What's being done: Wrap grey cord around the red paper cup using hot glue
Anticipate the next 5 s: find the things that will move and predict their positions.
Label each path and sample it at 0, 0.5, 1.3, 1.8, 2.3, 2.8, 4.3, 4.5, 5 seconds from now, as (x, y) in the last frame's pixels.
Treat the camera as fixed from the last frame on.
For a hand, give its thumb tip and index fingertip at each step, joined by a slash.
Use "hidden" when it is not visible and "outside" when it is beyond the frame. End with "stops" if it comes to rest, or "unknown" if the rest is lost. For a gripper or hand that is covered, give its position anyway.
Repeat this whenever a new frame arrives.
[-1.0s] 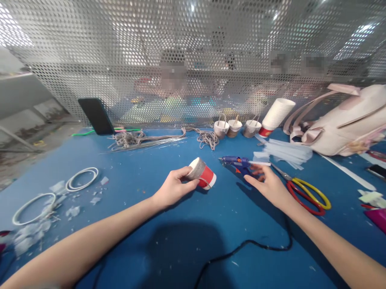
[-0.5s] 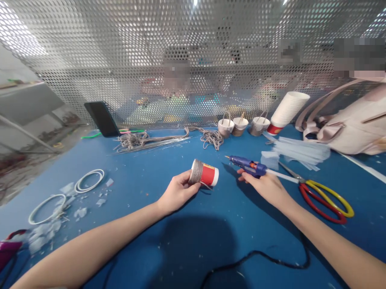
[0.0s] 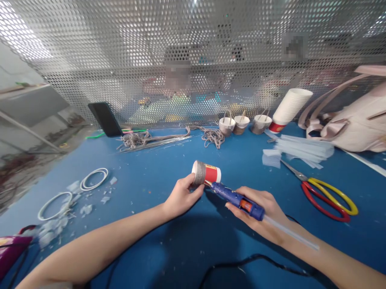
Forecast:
blue hot glue gun: (239, 201) (237, 200) (234, 205) (232, 207) (237, 204) (240, 203) (244, 198) (253, 165) (241, 162)
right hand: (230, 204)/(234, 202) (229, 203)/(231, 202) (234, 206)/(234, 207) (235, 204)/(236, 208) (236, 204)/(236, 205) (235, 204)/(238, 203) (233, 199)/(240, 204) (241, 168)/(242, 176) (245, 170)/(251, 168)

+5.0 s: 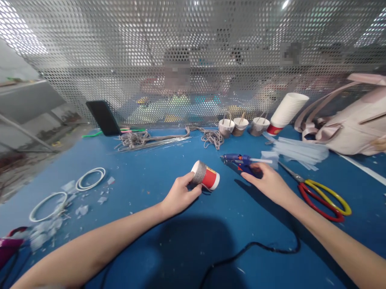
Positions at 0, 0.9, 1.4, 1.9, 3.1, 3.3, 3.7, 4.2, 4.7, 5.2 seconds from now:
red paper cup wrapped with grey cord: (206, 176) (204, 179) (206, 181) (207, 183) (208, 188) (208, 189) stops
left hand: (199, 186)/(202, 186) (203, 189)/(198, 195) (204, 191)/(201, 196) (204, 192)/(202, 198) (202, 192)/(202, 197) (203, 194)/(200, 198) (202, 195)/(199, 200) (204, 192)/(198, 200) stops
right hand: (244, 171)/(250, 170) (211, 185)/(211, 189) (213, 184)/(215, 189) (213, 184)/(215, 189) (215, 183)/(216, 188) (216, 182)/(217, 189) (216, 182)/(218, 189) (216, 183)/(217, 190) (217, 180)/(218, 184) (215, 183)/(217, 190)

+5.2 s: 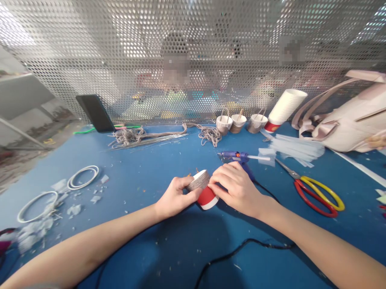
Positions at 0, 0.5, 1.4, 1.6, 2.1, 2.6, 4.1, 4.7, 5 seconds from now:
red paper cup wrapped with grey cord: (204, 189) (203, 182) (204, 174) (202, 174) stops
blue hot glue gun: (236, 158) (236, 158) (236, 158) (236, 158) (236, 158) (236, 158) (233, 192) (233, 194) (228, 201)
left hand: (200, 190)/(193, 198) (195, 186)/(197, 191) (199, 182)/(200, 177) (200, 183)/(203, 178) (199, 181)/(201, 176) stops
right hand: (212, 181)/(214, 188) (210, 183)/(210, 170) (215, 185)/(213, 168) (214, 182)/(209, 175) (208, 187)/(208, 188) (207, 193)/(206, 196) (227, 196)/(229, 194) (230, 196)/(230, 194) (229, 202)/(229, 201)

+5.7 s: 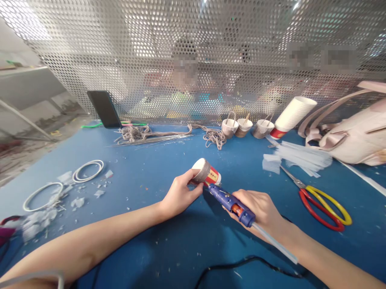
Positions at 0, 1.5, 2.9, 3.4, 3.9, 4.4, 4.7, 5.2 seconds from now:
blue hot glue gun: (233, 206) (245, 190) (239, 198) (247, 180) (248, 178) (256, 169) (236, 173) (230, 180)
right hand: (233, 206)/(233, 205) (235, 194)/(241, 196) (233, 201)/(237, 202) (240, 186)/(237, 193) (241, 185)/(235, 191) (248, 172)/(252, 187) (241, 178)/(239, 175) (239, 186)/(233, 177)

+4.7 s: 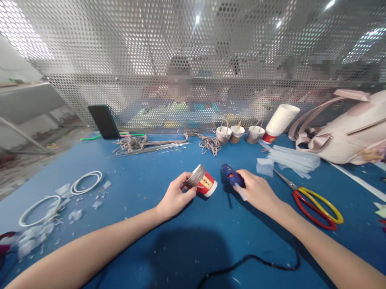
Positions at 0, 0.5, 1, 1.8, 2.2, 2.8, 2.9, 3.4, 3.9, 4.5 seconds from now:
red paper cup wrapped with grey cord: (203, 181) (203, 181) (201, 180) (204, 186) (204, 188) (205, 189) (205, 189) (206, 191) (209, 195) (183, 168)
blue hot glue gun: (232, 178) (227, 185) (231, 172) stops
left hand: (198, 189)/(199, 182) (196, 186)/(199, 181) (195, 185)/(197, 181) (200, 193)/(204, 190) (199, 199)/(206, 194) (201, 197)/(204, 195) (201, 196)/(204, 195) (199, 199)/(204, 197) (195, 188)/(199, 198) (192, 176)/(189, 177)
right hand: (236, 183)/(235, 180) (235, 191)/(229, 182) (236, 179)/(236, 183) (211, 192)/(208, 193) (211, 188)/(212, 195) (212, 189)/(214, 197) (212, 190)/(215, 198) (213, 191)/(217, 197) (218, 182)/(218, 186) (206, 210)/(200, 212)

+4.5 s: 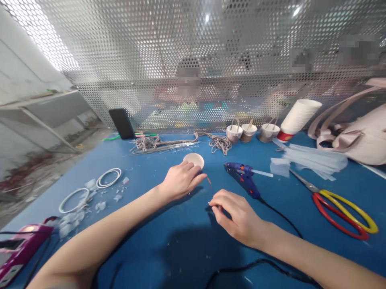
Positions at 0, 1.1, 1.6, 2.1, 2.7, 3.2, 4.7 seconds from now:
long bundle of grey cords: (182, 142) (182, 142) (182, 142) (182, 142) (183, 140) (185, 130) (186, 143)
left hand: (203, 174)/(200, 174) (144, 158)/(150, 155) (153, 159)/(154, 167) (165, 149)/(167, 146) (196, 137)/(194, 136) (189, 125)/(192, 126) (173, 149)/(179, 145)
right hand: (216, 206)/(211, 208) (243, 221)/(233, 218) (227, 132)/(224, 132) (212, 133)/(212, 128) (221, 116)/(222, 118) (206, 125)/(203, 123) (195, 126)/(196, 125)

